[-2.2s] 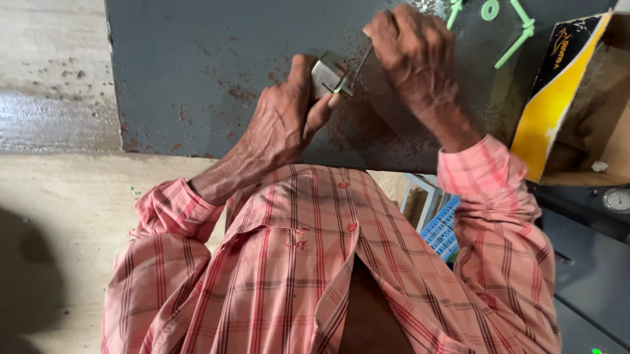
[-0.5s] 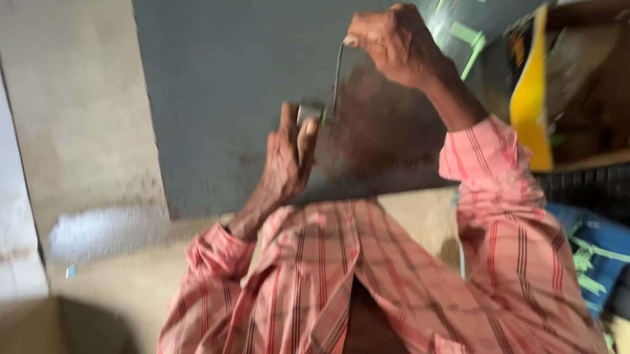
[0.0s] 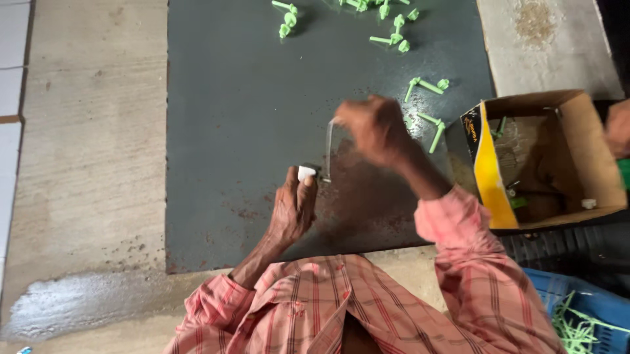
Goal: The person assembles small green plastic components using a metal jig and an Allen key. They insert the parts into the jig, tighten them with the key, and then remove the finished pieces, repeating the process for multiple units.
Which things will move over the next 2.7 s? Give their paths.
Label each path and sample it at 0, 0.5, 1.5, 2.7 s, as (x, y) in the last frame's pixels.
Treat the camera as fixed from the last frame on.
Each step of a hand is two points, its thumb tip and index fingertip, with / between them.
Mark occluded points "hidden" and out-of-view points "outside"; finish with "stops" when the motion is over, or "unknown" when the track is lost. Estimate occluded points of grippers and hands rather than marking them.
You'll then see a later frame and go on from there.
metal jig block: (307, 174) (302, 172) (306, 177) (320, 187)
Allen key: (329, 146) (328, 168) (327, 211) (353, 169)
short metal pin: (326, 180) (326, 181) (325, 182) (340, 197)
left hand: (306, 172)/(307, 172) (306, 184)/(293, 168) (308, 179)/(310, 186) (318, 188)/(317, 195)
right hand: (344, 130)/(351, 133) (351, 176)/(356, 176) (347, 230)/(348, 229) (374, 173)/(368, 172)

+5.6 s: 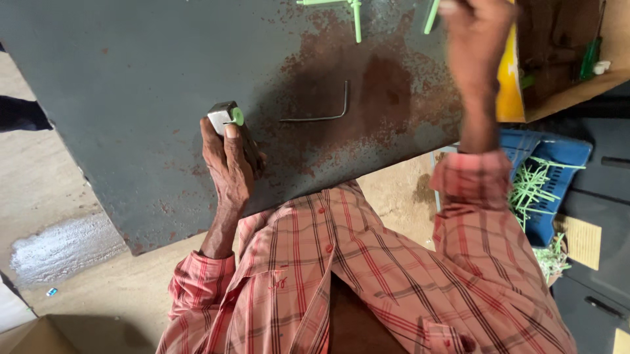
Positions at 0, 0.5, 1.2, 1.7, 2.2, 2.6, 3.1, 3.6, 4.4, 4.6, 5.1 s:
metal jig block: (222, 117) (218, 116) (223, 120) (247, 123) (248, 123) (259, 125) (242, 134) (235, 132) (249, 133) (253, 133) (257, 129)
small green plastic cap: (237, 116) (233, 115) (236, 118) (257, 121) (261, 123) (272, 128) (297, 78) outside hidden hidden hidden
small green plastic cap: hidden hidden hidden (261, 118) (291, 129) hidden hidden hidden (274, 137) (275, 129) (272, 128)
left hand: (229, 124)/(231, 120) (225, 120)/(226, 114) (226, 115)/(226, 114) (235, 134)/(259, 117) (244, 134)/(250, 124) (266, 136)/(244, 119) (244, 136)/(247, 127) (234, 134)/(241, 125) (239, 141)/(265, 132) (245, 141)/(271, 132) (248, 138)/(274, 130)
right hand: (461, 3)/(464, 12) outside outside (267, 125)/(263, 108) (282, 117)/(278, 108) (275, 135)/(272, 116) (302, 82)/(302, 70) outside (274, 148)/(273, 124) (275, 144)/(278, 116) (275, 139)/(270, 123)

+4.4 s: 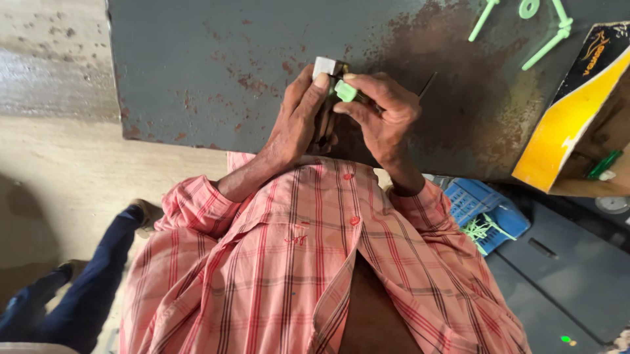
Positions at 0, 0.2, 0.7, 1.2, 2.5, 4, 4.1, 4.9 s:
metal jig block: (327, 72) (328, 74) (332, 72) (330, 74) (335, 82) (329, 106) (328, 106) (270, 46)
Allen key: (428, 84) (428, 84) (428, 84) (428, 84) (428, 84) (428, 84) (428, 84) (386, 87)
small green plastic cap: (345, 90) (350, 82) (348, 79) (346, 77) (350, 90) hidden hidden (285, 50)
short metal pin: hidden hidden hidden (355, 82) (356, 100) hidden (343, 121) (292, 59)
left hand: (321, 74)/(337, 79) (322, 77)/(339, 83) (327, 76)/(341, 83) (328, 77)/(342, 79) (342, 93)/(332, 103) (322, 125)/(320, 84) (326, 124)/(323, 83) (277, 57)/(283, 47)
right hand: (338, 101)/(354, 75) (340, 98)/(361, 71) (341, 93)/(355, 73) (356, 90)/(360, 78) (346, 130)/(358, 129) (336, 132)/(354, 130) (335, 136)/(355, 127) (406, 87)/(416, 75)

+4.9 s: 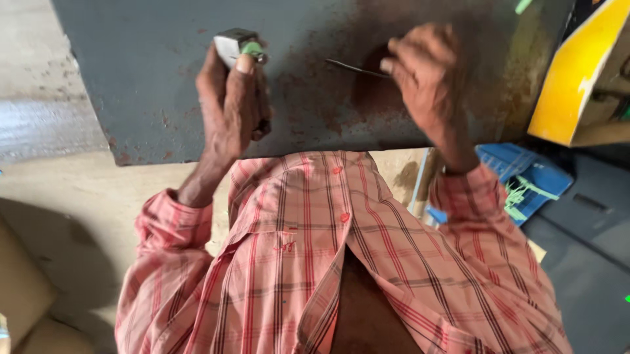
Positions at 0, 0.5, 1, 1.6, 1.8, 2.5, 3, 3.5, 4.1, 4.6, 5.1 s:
metal jig block: (236, 49) (276, 88) (266, 87) (268, 86) (270, 85) (278, 78) (270, 61) (288, 61) (308, 63) (274, 2) (280, 11)
Allen key: (364, 70) (361, 64) (313, 77) (260, 76) (262, 73) (273, 78) (297, 86) (309, 95) (341, 38) (287, 91) (288, 76)
small green plastic cap: (252, 50) (274, 49) (258, 48) (255, 49) (257, 49) (263, 38) (279, 55) (306, 67) (292, 34) (278, 1) hidden
short metal pin: (261, 58) (274, 45) (251, 44) (248, 43) (251, 43) (268, 39) (288, 65) (309, 73) (328, 80) (287, 29) (284, 31)
left hand: (242, 60)/(252, 48) (246, 50)/(294, 66) (238, 51)/(291, 62) (238, 53)/(292, 59) (238, 53)/(291, 56) (246, 53)/(293, 61) (259, 63)/(283, 49) (290, 70)/(294, 58) (324, 83)/(299, 42) (299, 8)/outside (307, 21)/outside
right hand: (391, 65)/(400, 49) (396, 75)/(399, 70) (345, 87)/(343, 77) (303, 84)/(299, 73) (304, 82)/(300, 72) (306, 95)/(305, 77) (328, 103)/(319, 98) (330, 121)/(317, 109) outside (279, 134)/(283, 130) (294, 126)/(291, 125)

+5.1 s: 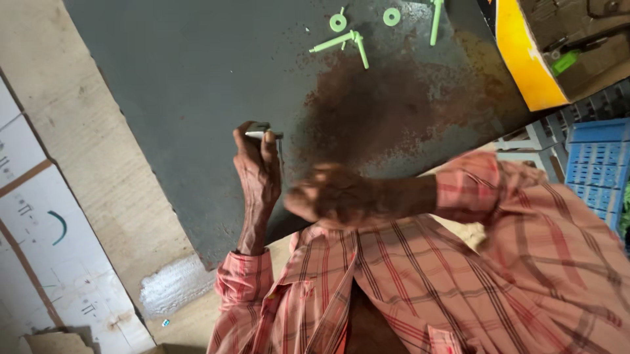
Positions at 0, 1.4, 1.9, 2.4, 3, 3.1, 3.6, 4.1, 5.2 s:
metal jig block: (257, 132) (285, 124) (279, 118) (292, 129) (279, 125) (287, 132) (289, 127) (286, 139) (315, 142)
Allen key: (282, 162) hidden (312, 155) (311, 173) (304, 151) (317, 119) (325, 126) (331, 132) (321, 115)
small green plastic cap: hidden hidden hidden hidden hidden hidden hidden (298, 137) (318, 141)
short metal pin: (278, 136) (306, 130) (303, 119) (316, 131) (302, 130) (312, 139) (312, 134) (307, 141) (336, 148)
left hand: (270, 130)/(262, 121) (292, 121)/(295, 121) (285, 119)/(290, 122) (298, 127)/(295, 123) (285, 128)/(288, 129) (294, 138)/(295, 140) (295, 132)/(296, 131) (286, 138)/(297, 132) (329, 146)/(309, 129)
right hand: (308, 191)/(308, 191) (314, 186)/(321, 174) (339, 174)/(344, 170) (335, 191)/(339, 188) (340, 163)/(342, 166) (354, 90)/(359, 86) (340, 129)/(341, 128) (354, 102)/(358, 94) (339, 146)/(331, 152)

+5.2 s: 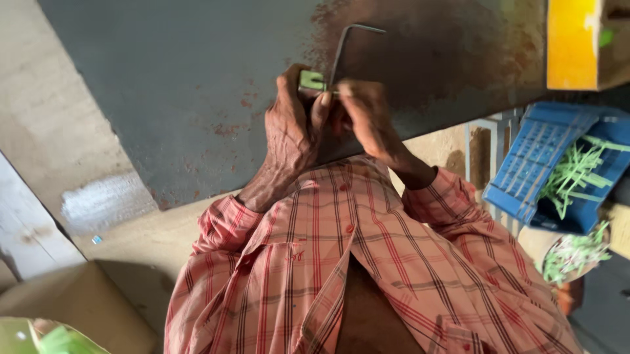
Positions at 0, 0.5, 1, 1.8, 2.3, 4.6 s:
metal jig block: (311, 82) (319, 81) (317, 70) (306, 70) (259, 58) (273, 75)
small green plastic cap: (315, 81) (317, 81) (321, 75) (317, 75) (383, 14) (386, 4)
left hand: (328, 89)/(305, 62) (327, 87)/(309, 62) (323, 82)/(305, 60) (305, 72)/(299, 57) (261, 62)/(249, 57) outside
right hand: (339, 90)/(326, 96) (328, 84)/(321, 101) (343, 74)/(334, 71) (315, 86)/(309, 59) (393, 11)/(385, 2) outside

